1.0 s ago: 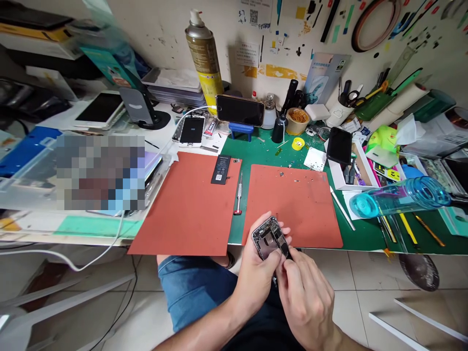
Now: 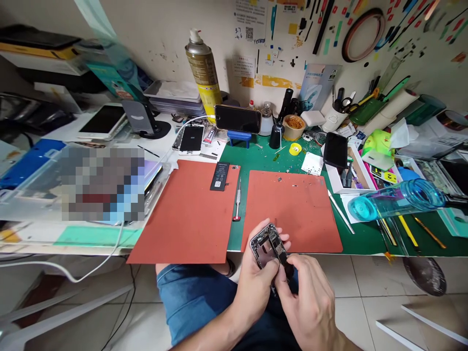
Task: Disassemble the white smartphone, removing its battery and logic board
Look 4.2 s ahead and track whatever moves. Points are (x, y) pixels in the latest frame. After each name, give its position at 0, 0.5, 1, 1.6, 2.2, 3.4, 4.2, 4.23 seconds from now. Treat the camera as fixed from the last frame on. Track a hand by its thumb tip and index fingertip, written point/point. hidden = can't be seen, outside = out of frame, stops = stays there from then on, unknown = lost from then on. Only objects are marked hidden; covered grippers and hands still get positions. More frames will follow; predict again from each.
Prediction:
silver smartphone housing: (269, 254) (270, 257) (269, 259) (273, 261) (275, 261) (266, 220) (261, 216) (261, 216)
L-shaped logic board: (279, 246) (280, 248) (278, 247) (299, 239) (313, 233) (346, 236) (391, 292) (389, 291)
left hand: (281, 257)/(268, 224) (276, 250)/(268, 222) (264, 236)/(267, 222) (270, 244)/(266, 220) (278, 251)/(270, 221) (274, 218)/(267, 201) (419, 319)/(385, 302) (417, 318)/(382, 302)
right hand: (286, 266)/(285, 260) (290, 264)/(284, 253) (289, 264)/(283, 255) (305, 257)/(304, 249) (318, 250)/(317, 244) (351, 257)/(353, 246) (392, 319)/(389, 306) (390, 320)/(387, 307)

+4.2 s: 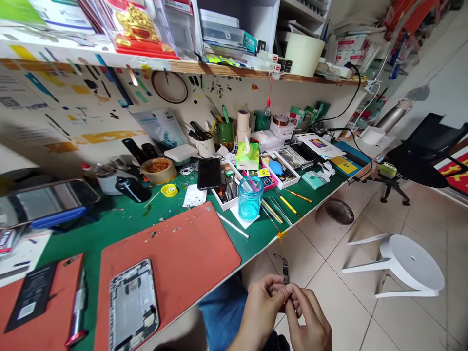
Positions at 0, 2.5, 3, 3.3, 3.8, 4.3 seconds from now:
L-shaped logic board: (285, 272) outside outside hidden hidden hidden
yellow toothbrush: (272, 221) hidden hidden hidden outside outside
left hand: (295, 285)/(288, 285) outside outside unknown

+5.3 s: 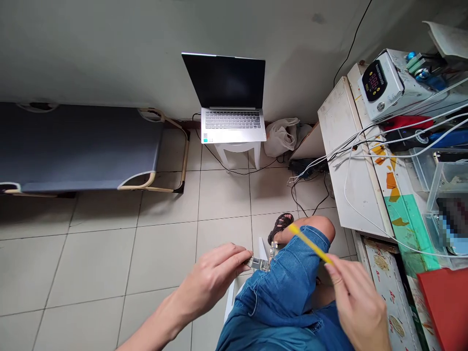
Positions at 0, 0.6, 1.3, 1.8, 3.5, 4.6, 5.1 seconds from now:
L-shaped logic board: (258, 263) (261, 266) (267, 266) hidden (275, 276) (275, 273) (271, 268)
yellow toothbrush: (320, 253) (300, 267) (297, 277) (301, 279) (308, 287) (328, 273) (317, 278)
left hand: (247, 265)/(255, 260) (261, 273)/(267, 275) (266, 269)/(274, 275) unknown
right hand: (335, 273)/(328, 260) (305, 285)/(300, 272) (311, 290)/(308, 276) (315, 293)/(311, 278) (329, 309)/(322, 299) (328, 293)/(326, 281) (332, 298)/(331, 284)

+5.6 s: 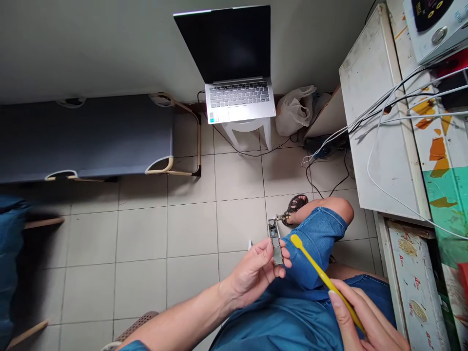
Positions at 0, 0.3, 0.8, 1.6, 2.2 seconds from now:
L-shaped logic board: (276, 242) (276, 241) (267, 232) (282, 233) (285, 240)
yellow toothbrush: (319, 265) (316, 269) (296, 278) (343, 265) (339, 262)
left hand: (274, 244)/(284, 248) (273, 243)/(283, 246) (265, 237)/(273, 235) (283, 245)/(281, 238) (280, 245)/(283, 240)

